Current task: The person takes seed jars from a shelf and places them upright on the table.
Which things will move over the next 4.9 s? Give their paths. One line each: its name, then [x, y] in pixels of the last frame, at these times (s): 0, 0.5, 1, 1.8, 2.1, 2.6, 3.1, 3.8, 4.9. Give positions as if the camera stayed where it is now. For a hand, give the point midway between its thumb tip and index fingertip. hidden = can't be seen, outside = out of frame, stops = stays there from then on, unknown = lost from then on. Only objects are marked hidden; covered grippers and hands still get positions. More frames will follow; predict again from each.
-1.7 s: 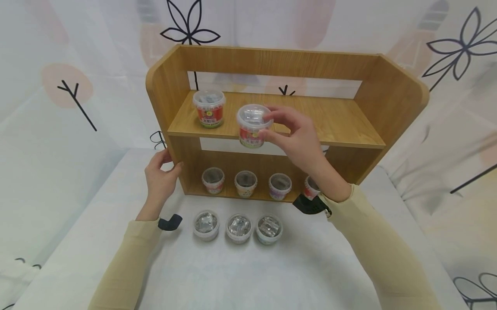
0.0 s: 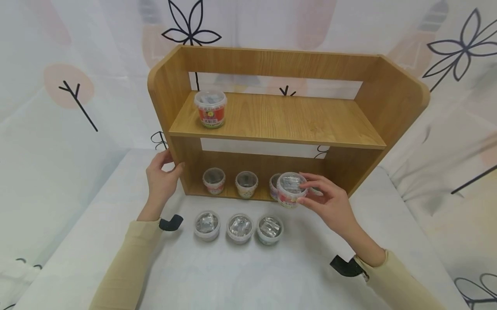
seed jar with red label: [291, 189] [297, 201] [299, 215] [297, 229] stops
right hand: [307, 193] [312, 207] [313, 220] [312, 238] [312, 238] [313, 234] [313, 224] [307, 202] [279, 154]

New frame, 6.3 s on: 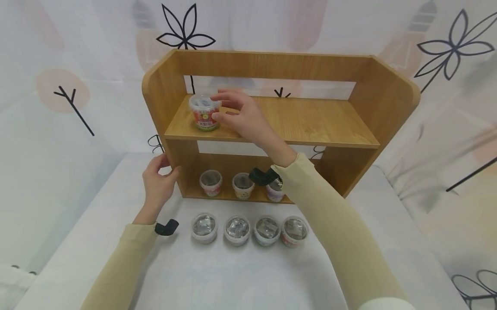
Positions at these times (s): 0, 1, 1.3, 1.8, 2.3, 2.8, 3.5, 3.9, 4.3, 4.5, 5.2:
seed jar with red and green label: [205, 112] [208, 113] [219, 113] [237, 118] [250, 129] [265, 144] [290, 177] [302, 188] [312, 198] [319, 204] [329, 220]
right hand: [219, 107] [220, 109] [232, 108] [251, 116] [263, 126] [278, 144] [304, 178] [315, 190] [325, 201] [332, 207] [341, 226]

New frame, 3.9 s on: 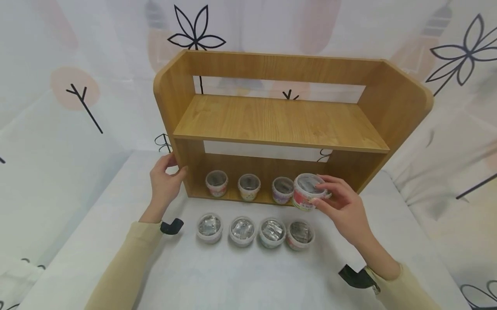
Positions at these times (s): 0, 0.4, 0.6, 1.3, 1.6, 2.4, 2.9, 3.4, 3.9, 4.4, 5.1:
seed jar with red and green label: [309, 191] [319, 201] [326, 207] [335, 224] [333, 231] [332, 235] stops
right hand: [323, 193] [332, 204] [339, 211] [348, 231] [346, 237] [344, 240] [356, 227] [377, 197] [378, 177] stops

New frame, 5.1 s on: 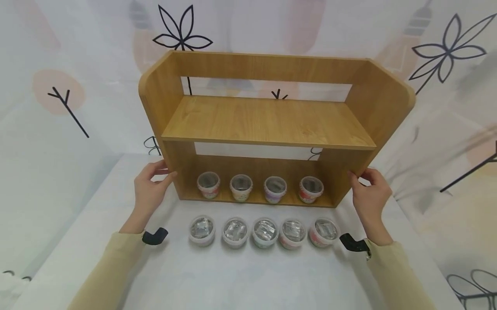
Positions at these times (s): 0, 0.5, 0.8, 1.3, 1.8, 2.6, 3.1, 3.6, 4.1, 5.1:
seed jar with pink label: [208, 184] [208, 184] [208, 184] [208, 184] [208, 184] [208, 185] [207, 185] [206, 186] [211, 185] [244, 203]
left hand: [178, 165] [177, 175] [189, 182] [202, 185] [211, 183] [214, 184] [213, 184] [212, 184] [218, 184] [252, 203]

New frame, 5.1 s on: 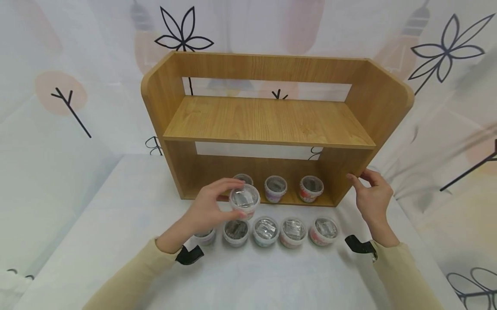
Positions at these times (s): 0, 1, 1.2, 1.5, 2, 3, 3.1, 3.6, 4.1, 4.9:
seed jar with pink label: [245, 201] [297, 229] [304, 235] [312, 241] [321, 254] [321, 266] stops
left hand: [253, 201] [306, 229] [313, 237] [321, 244] [330, 257] [332, 269] [332, 269] [332, 265] [330, 264] [326, 248]

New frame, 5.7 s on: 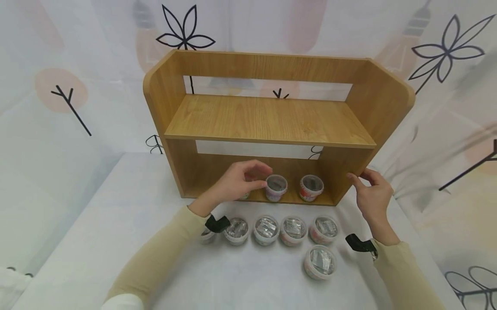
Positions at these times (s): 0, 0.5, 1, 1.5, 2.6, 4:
seed jar with pale yellow label: [243, 195] [243, 195] [243, 195] [241, 186] [244, 184] [263, 205]
left hand: [276, 179] [252, 171] [251, 178] [251, 185] [253, 184] [273, 205]

